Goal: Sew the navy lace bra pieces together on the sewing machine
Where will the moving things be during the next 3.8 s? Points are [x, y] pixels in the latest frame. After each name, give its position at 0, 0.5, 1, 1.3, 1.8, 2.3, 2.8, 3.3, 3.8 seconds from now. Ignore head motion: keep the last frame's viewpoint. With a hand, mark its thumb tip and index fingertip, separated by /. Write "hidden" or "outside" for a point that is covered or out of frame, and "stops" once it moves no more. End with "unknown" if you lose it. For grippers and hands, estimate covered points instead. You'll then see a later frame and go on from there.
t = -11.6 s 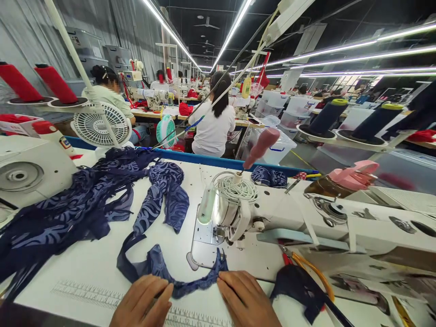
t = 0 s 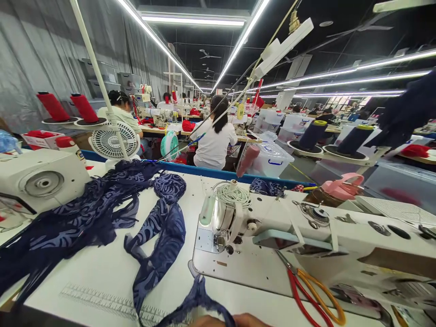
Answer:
navy lace bra piece with straps: hidden [206, 299] [197, 306] [201, 263] [209, 266] [214, 261] [213, 260] [209, 255] [206, 250]

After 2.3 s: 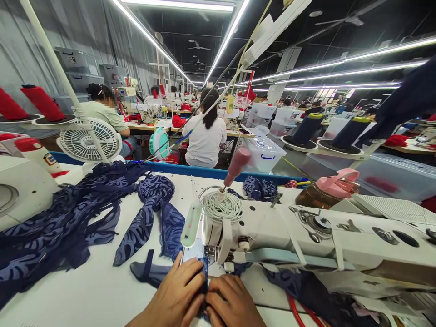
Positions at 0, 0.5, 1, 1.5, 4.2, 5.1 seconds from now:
navy lace bra piece with straps: [203, 277] [201, 277] [197, 271] [194, 266] [189, 295] [188, 298]
navy lace fabric panel: [135, 233] [135, 233] [137, 233] [139, 234] [132, 265] [132, 265]
left hand: [192, 291]/[206, 278] [195, 281]/[208, 265] [171, 230]/[173, 229] [150, 205]/[147, 200] [183, 269]/[184, 276] [193, 272]/[191, 274]
right hand: [212, 300]/[209, 304] [211, 298]/[205, 290] unknown

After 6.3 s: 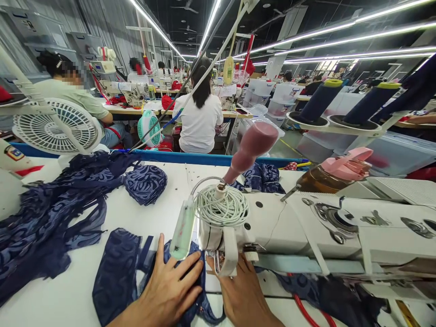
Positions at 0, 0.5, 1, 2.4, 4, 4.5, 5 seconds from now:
navy lace bra piece with straps: [194, 286] [197, 287] [196, 292] [191, 264] [194, 254] [195, 255] [198, 256]
left hand: [199, 281]/[205, 265] [202, 277]/[207, 263] [200, 273]/[207, 261] [196, 285]/[200, 278] [190, 271]/[206, 265] [183, 270]/[204, 258] [178, 264]/[199, 262]
right hand: [227, 276]/[207, 253] [227, 274]/[212, 265] [235, 263]/[221, 247] [205, 318]/[204, 305] [206, 309]/[205, 286] [223, 291]/[222, 270] [222, 310]/[205, 288]

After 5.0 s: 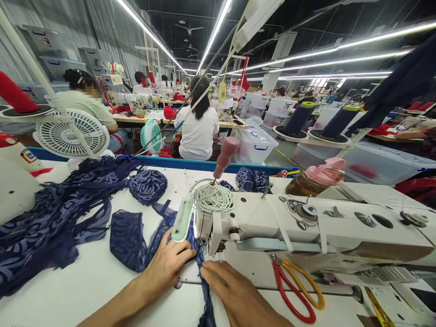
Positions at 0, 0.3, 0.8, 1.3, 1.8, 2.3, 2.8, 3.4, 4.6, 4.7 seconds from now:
left hand: [176, 257]/[195, 255] [191, 259]/[200, 264] [191, 256]/[203, 252] [177, 255]/[191, 255] [189, 263]/[200, 263] [190, 268]/[198, 265] unknown
right hand: [214, 297]/[200, 278] [202, 288]/[196, 283] [206, 281]/[200, 271] [216, 304]/[205, 291] [202, 290]/[196, 286] [204, 285]/[198, 285] [199, 287]/[197, 287] [200, 287]/[200, 284] [200, 283]/[197, 278] [200, 282]/[197, 279]

